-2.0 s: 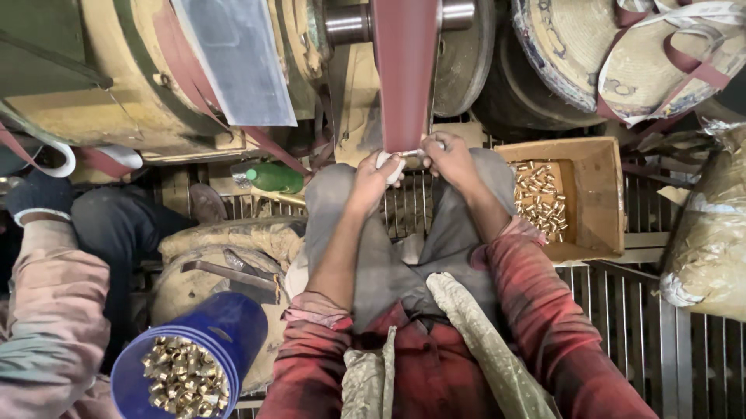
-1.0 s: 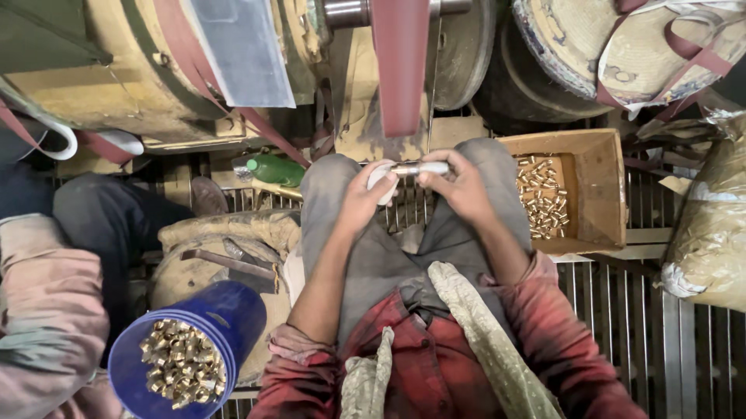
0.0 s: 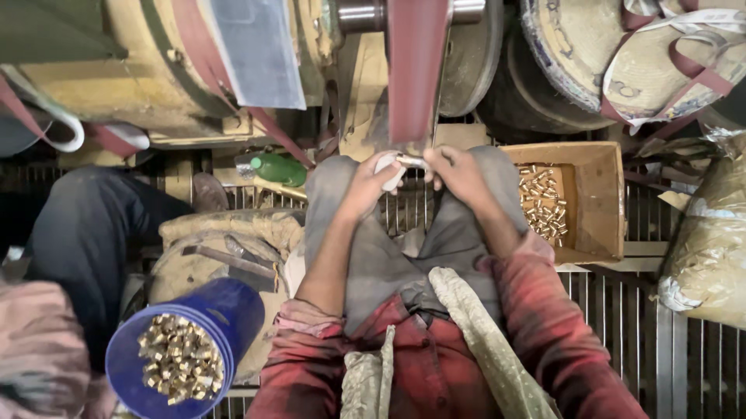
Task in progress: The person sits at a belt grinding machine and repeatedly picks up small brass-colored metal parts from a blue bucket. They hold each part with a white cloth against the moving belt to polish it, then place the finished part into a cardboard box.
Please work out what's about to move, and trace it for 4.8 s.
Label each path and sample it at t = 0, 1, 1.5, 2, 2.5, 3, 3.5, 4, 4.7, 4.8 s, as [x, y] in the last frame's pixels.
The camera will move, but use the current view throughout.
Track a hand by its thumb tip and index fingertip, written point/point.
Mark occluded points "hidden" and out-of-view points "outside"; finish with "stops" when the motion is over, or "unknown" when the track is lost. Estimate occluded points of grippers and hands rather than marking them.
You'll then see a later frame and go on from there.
white cloth: [389, 171] [204, 301] [204, 301] [152, 328] [333, 249] [319, 234] [305, 221] [373, 205] [389, 165] [389, 166]
silver metal holder rod: [425, 166] [525, 176] [568, 181] [554, 162] [377, 242] [368, 243] [417, 207] [433, 210] [433, 150] [432, 150]
small brass fitting: hidden hidden hidden [161, 308] [347, 245] [355, 249] [404, 197] [403, 205] [407, 155] [406, 156]
left hand: [399, 162]/[405, 157] [215, 294]/[198, 295] [218, 298]/[206, 292] [173, 303]/[165, 299] [352, 251]/[344, 236] [342, 257]/[349, 247] [325, 221]/[304, 208] [377, 213]/[374, 193] [397, 157]/[401, 156] [398, 156]/[402, 154]
right hand: [426, 154]/[425, 162] [566, 184]/[566, 186] [565, 171]/[564, 169] [540, 172]/[547, 156] [373, 255]/[366, 234] [370, 251]/[364, 235] [427, 210]/[412, 206] [425, 220]/[420, 198] [420, 152]/[421, 145] [419, 151]/[420, 144]

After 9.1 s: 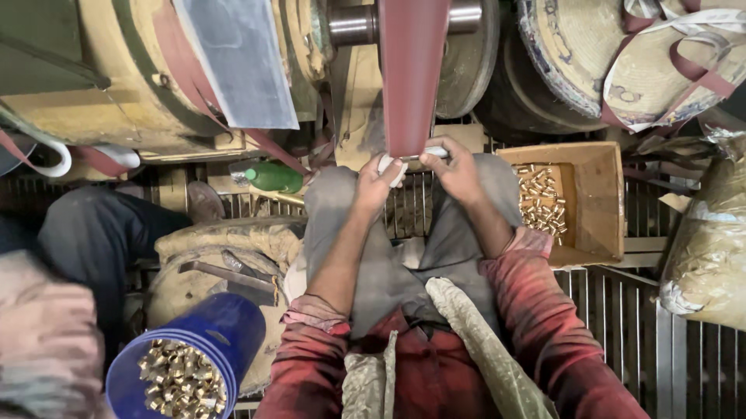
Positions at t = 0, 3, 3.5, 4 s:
white cloth: [392, 169] [221, 299] [223, 295] hidden
left hand: [401, 156]/[405, 150] [230, 302]/[218, 298] [229, 302]/[218, 296] [224, 313]/[215, 300]

